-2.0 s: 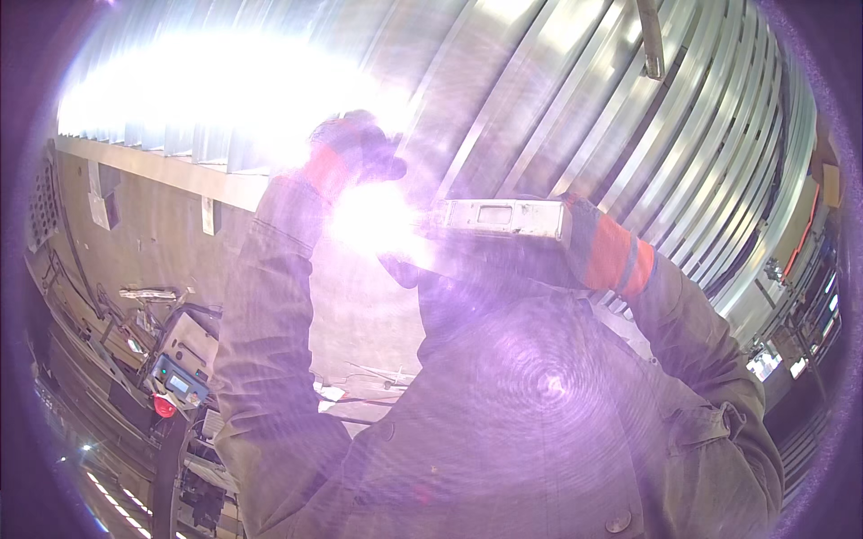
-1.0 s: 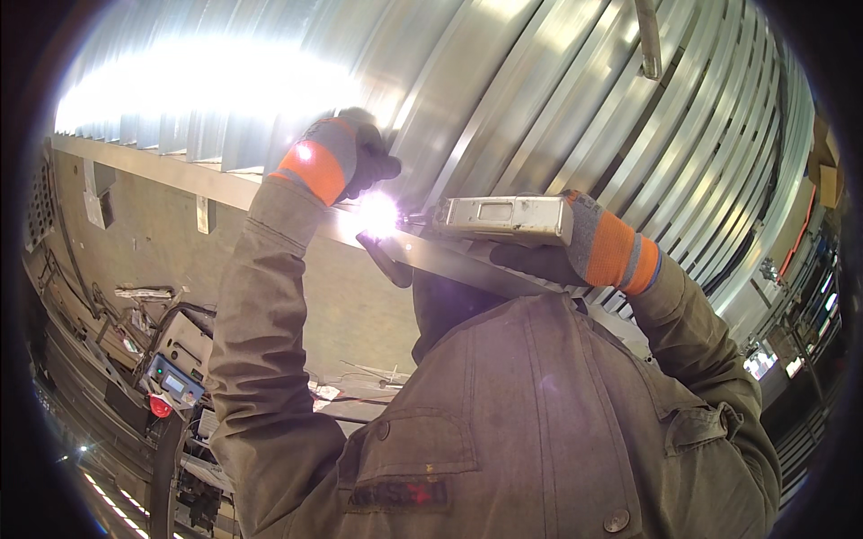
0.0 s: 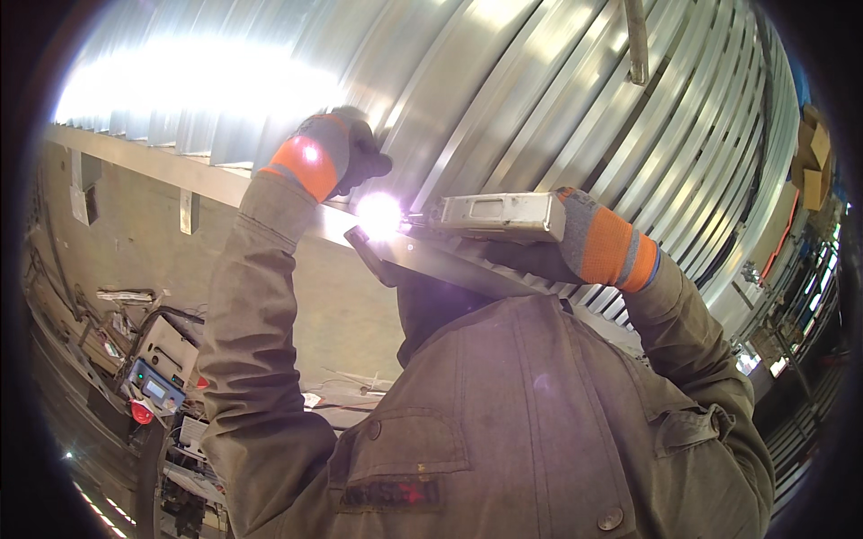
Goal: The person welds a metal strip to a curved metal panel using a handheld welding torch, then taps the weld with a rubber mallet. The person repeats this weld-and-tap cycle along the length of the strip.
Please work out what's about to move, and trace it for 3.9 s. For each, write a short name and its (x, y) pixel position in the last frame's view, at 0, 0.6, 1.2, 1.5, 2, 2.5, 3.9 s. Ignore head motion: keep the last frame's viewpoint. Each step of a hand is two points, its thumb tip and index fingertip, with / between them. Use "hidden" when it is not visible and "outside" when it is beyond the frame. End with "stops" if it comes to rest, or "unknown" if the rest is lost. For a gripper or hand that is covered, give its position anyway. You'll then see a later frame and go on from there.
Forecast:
silver handheld welding torch: (499, 216) (496, 213) (567, 265) (550, 253) (531, 240) (524, 240) (533, 240)
left hand: (381, 164)/(354, 174) (381, 158)/(360, 164) (431, 186)/(400, 189) (425, 184)/(400, 187) (426, 183)/(396, 186) (422, 182)/(396, 183) (419, 180)/(389, 186)
right hand: (532, 245)/(517, 221) (500, 253)/(489, 225) (562, 302)/(551, 266) (548, 289)/(536, 254) (540, 280)/(524, 248) (538, 280)/(522, 245) (552, 277)/(537, 242)

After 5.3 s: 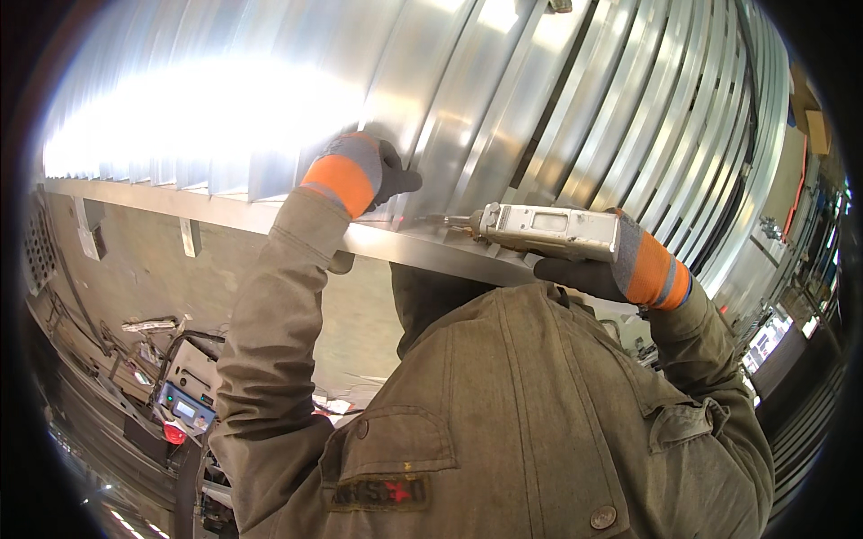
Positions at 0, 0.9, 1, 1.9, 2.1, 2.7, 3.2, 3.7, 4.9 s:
silver handheld welding torch: (547, 230) (571, 229) (616, 222) (656, 104) stops
orange rubber mallet: (560, 5) (560, 5) (560, 5) (560, 5) (560, 5) (561, 181) (508, 276) (518, 257) (513, 258)
right hand: (546, 274)/(527, 236) (566, 273)/(552, 232) (598, 263)/(597, 223) (648, 112)/(671, 106) outside (569, 227)/(565, 202) (538, 317)/(535, 264) (533, 313)/(538, 265) (521, 318)/(528, 264)

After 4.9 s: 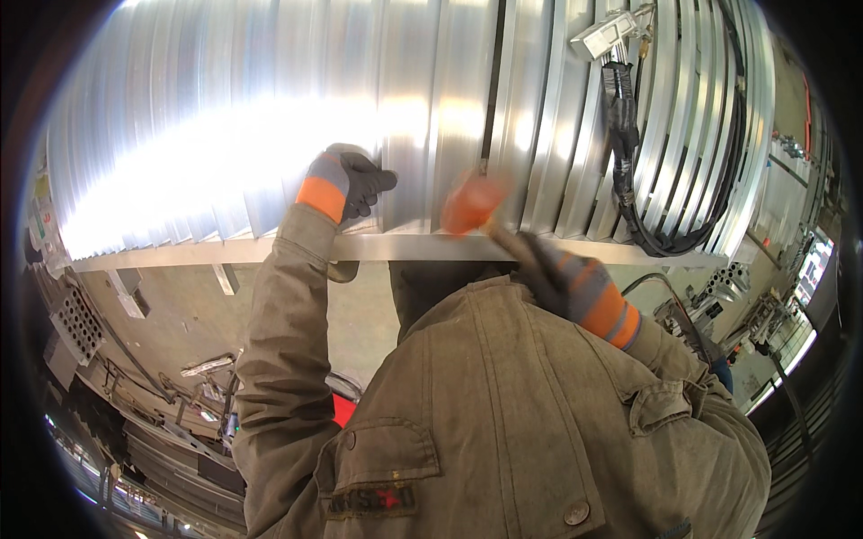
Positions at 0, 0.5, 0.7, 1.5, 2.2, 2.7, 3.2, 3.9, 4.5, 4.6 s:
silver handheld welding torch: (604, 35) (604, 35) (604, 35) (604, 35) (604, 35) (604, 35) (604, 35) (599, 33) (601, 216) (580, 226)
orange rubber mallet: (499, 232) (494, 241) (520, 217) (562, 191) (656, 46) outside outside stops
left hand: (396, 177)/(378, 186) (395, 176)/(376, 190) (393, 174)/(375, 188) (437, 165)/(414, 184) (410, 166)/(395, 166) (402, 162)/(387, 162) (425, 161)/(410, 169) (429, 170)/(411, 181) (438, 167)/(414, 180) (437, 160)/(415, 176)
right hand: (528, 289)/(524, 234) (530, 286)/(525, 240) (542, 263)/(540, 219) (576, 241)/(578, 201) (639, 95)/(653, 76) outside (616, 60)/(633, 42) (591, 79)/(621, 53) (615, 267)/(587, 218) (584, 259)/(555, 213)

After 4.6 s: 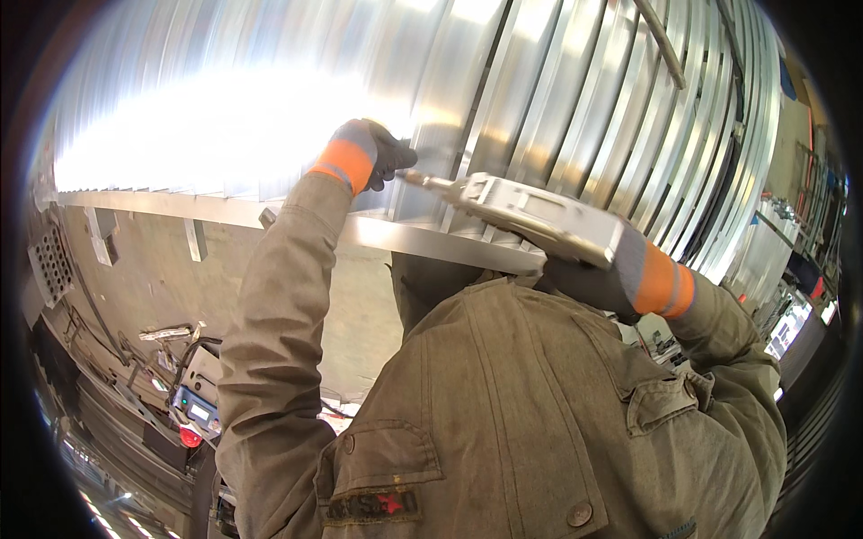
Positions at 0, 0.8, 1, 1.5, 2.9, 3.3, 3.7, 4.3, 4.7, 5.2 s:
silver handheld welding torch: (539, 218) (453, 201) (451, 200) (448, 196) (458, 191) (455, 192) (430, 196) (516, 205) (503, 202) (499, 204)
right hand: (544, 263)/(519, 212) (469, 239)/(459, 211) (467, 235)/(457, 207) (468, 231)/(463, 210) (478, 228)/(483, 212) (479, 229)/(483, 210) (465, 228)/(459, 204) (532, 248)/(510, 213) (521, 244)/(513, 220) (519, 244)/(513, 222)

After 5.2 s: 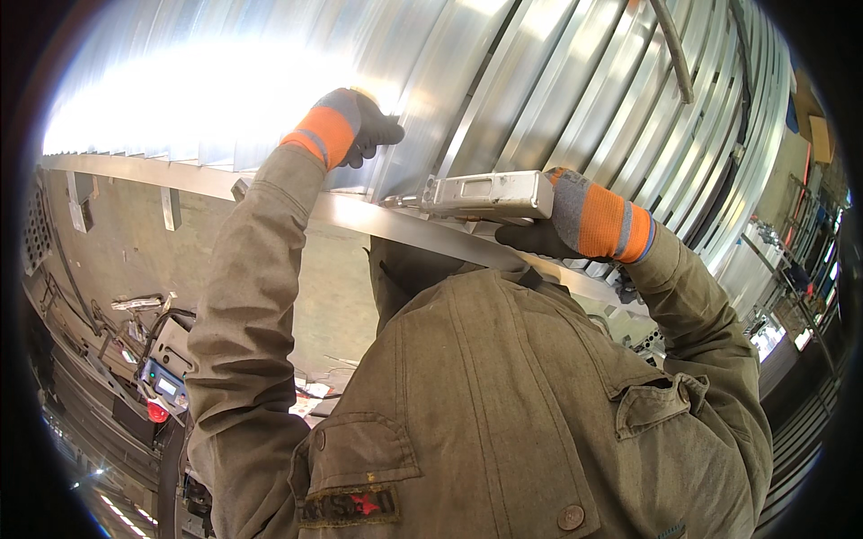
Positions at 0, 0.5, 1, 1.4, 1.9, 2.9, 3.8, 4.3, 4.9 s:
silver handheld welding torch: (488, 194) (487, 194) (488, 196) (491, 196) (495, 197) (550, 192) (737, 288) (576, 279) (490, 176)
left hand: (402, 137)/(373, 145) (401, 140)/(374, 145) (401, 137)/(378, 142) (400, 138)/(374, 144) (398, 135)/(373, 142) (289, 197)/(302, 206) (416, 168)/(409, 167) (372, 155)/(391, 150) (363, 216)/(390, 203)
right hand: (504, 238)/(499, 215) (501, 238)/(496, 213) (501, 236)/(496, 214) (503, 237)/(499, 214) (511, 234)/(507, 215) (555, 250)/(531, 194) (736, 314)/(753, 295) (579, 310)/(585, 273) (504, 219)/(491, 191)

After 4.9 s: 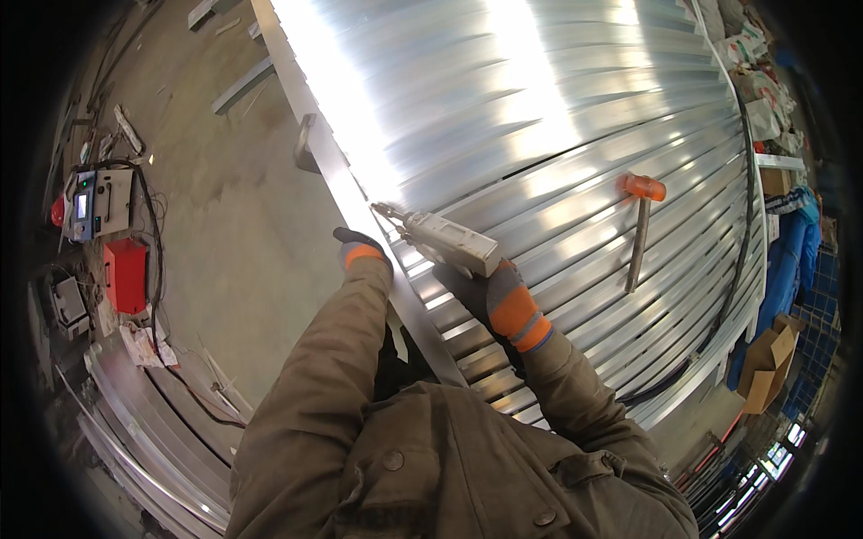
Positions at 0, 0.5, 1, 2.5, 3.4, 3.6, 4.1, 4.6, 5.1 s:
silver handheld welding torch: (452, 241) (450, 238) (449, 238) (451, 244) (451, 243) (448, 241) (470, 244) (497, 341) (555, 437)
left hand: (339, 227)/(359, 241) (339, 229)/(362, 239) (337, 228)/(364, 243) (336, 225)/(361, 243) (337, 224)/(362, 241) (338, 226)/(361, 237) (346, 224)/(360, 240) (364, 231)/(356, 227) (373, 235)/(364, 227)
right hand: (441, 273)/(444, 255) (438, 276)/(443, 256) (440, 272)/(436, 262) (441, 282)/(448, 266) (444, 273)/(451, 257) (447, 270)/(457, 257) (463, 276)/(468, 257) (481, 376)/(497, 353) (541, 455)/(558, 442)

